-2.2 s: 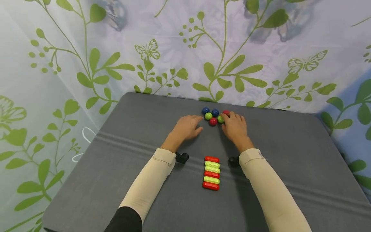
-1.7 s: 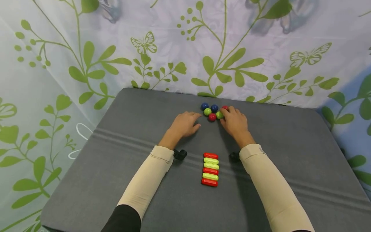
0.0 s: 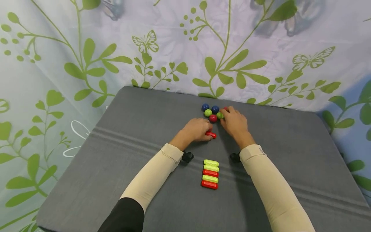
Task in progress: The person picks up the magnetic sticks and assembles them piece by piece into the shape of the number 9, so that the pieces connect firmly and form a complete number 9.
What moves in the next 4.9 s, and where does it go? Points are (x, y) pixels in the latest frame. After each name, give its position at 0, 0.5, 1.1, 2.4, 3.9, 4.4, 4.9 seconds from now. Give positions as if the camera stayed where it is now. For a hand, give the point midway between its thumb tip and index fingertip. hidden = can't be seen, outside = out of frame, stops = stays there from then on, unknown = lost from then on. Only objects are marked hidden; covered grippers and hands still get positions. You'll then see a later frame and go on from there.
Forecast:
green magnetic ball: (220, 115) (220, 115) (223, 119) (224, 131) (223, 132) stops
right hand: (223, 115) (223, 115) (227, 120) (227, 132) (223, 129) (217, 132) (216, 132)

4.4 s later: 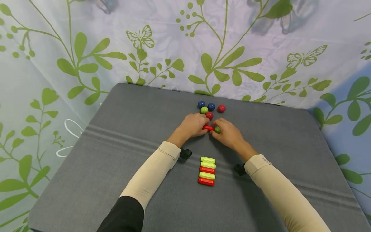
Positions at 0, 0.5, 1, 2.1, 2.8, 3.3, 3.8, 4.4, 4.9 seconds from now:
red magnetic ball: (209, 115) (209, 115) (209, 115) (209, 115) (209, 115) (209, 117) (209, 117) (203, 120) (201, 122)
left hand: (209, 129) (209, 128) (208, 129) (208, 130) (205, 117) (214, 114) (212, 115) (206, 118) (204, 121)

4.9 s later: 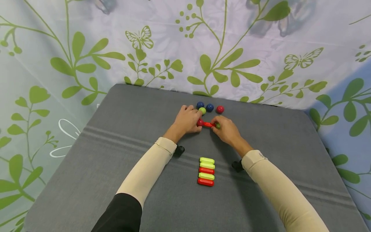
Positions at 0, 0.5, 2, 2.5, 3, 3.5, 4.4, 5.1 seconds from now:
lime green magnetic stick: (207, 160) (207, 160) (207, 160) (207, 160) (207, 161) (207, 159) (198, 136) (196, 129)
left hand: (203, 122) (203, 122) (205, 119) (210, 145) (209, 163) (208, 159) (199, 138) (197, 131)

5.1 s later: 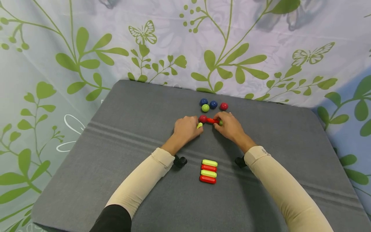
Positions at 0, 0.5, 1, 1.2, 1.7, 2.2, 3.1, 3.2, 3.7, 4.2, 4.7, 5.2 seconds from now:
left hand: (200, 128) (201, 128) (202, 128) (203, 128) (203, 128) (204, 128) (198, 111) (199, 108) (208, 105) (209, 108) (208, 109) (203, 108)

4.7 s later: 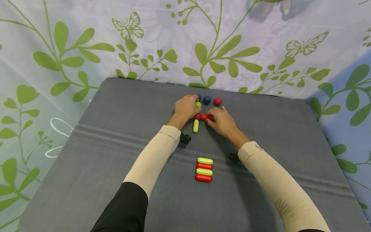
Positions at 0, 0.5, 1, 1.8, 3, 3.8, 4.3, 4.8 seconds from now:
green magnetic ball: (198, 105) (193, 103) (189, 106) (187, 118) (190, 128) (192, 129) (193, 130) (196, 132)
left hand: (201, 105) (197, 104) (192, 107) (190, 118) (192, 129) (194, 130) (195, 131) (199, 133)
right hand: (209, 118) (208, 118) (201, 122) (198, 125) (200, 122) stops

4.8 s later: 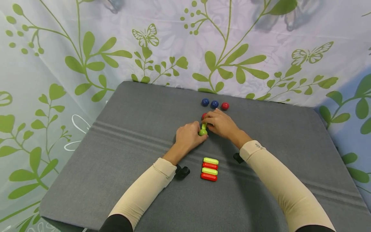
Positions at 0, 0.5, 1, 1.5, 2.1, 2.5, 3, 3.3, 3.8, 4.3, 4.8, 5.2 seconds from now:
lime green magnetic stick: (211, 161) (211, 161) (211, 161) (211, 161) (215, 157) (223, 150) (223, 148) (220, 142) (218, 138) (217, 137) stops
right hand: (208, 125) (211, 125) (217, 133) (211, 156) (215, 157) (223, 151) (224, 150) (221, 145) (219, 141) (217, 139) stops

